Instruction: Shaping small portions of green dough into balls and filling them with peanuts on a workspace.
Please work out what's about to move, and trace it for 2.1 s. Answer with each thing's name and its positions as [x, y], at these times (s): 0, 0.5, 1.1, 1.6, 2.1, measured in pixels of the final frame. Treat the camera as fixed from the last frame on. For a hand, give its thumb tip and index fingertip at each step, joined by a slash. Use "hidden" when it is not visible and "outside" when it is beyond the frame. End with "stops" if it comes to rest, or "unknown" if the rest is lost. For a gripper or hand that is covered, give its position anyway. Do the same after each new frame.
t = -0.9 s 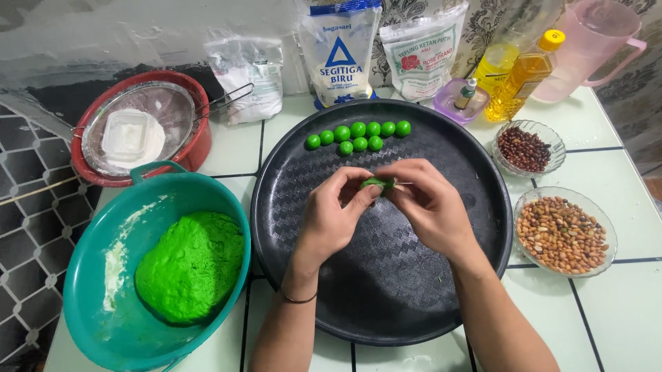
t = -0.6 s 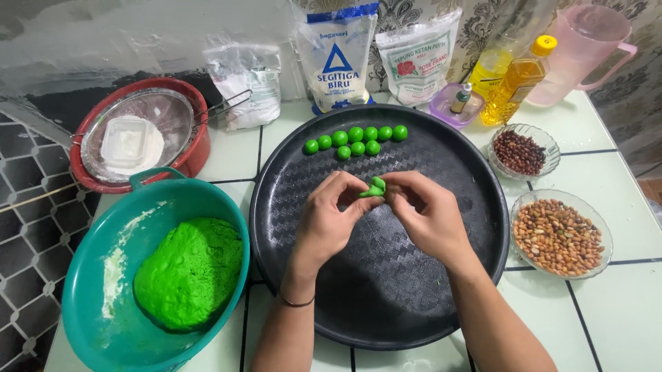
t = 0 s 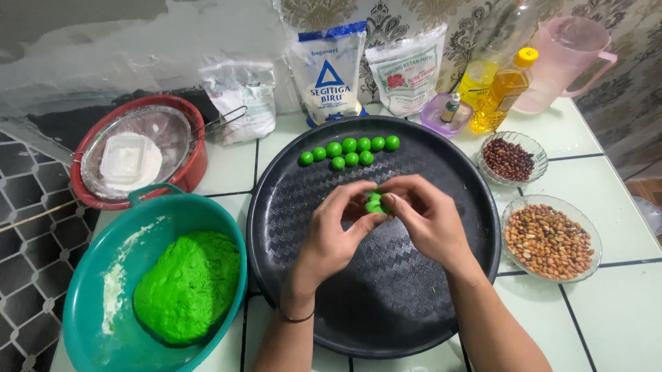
left hand: [380, 214]/[370, 182] [369, 218]/[365, 199] [364, 204]/[364, 195] [367, 204]/[367, 190] [373, 213]/[370, 198]
right hand: [389, 196]/[383, 181] [374, 207]/[367, 186] [378, 202]/[373, 185] [383, 207]/[376, 185] [383, 207]/[376, 192]

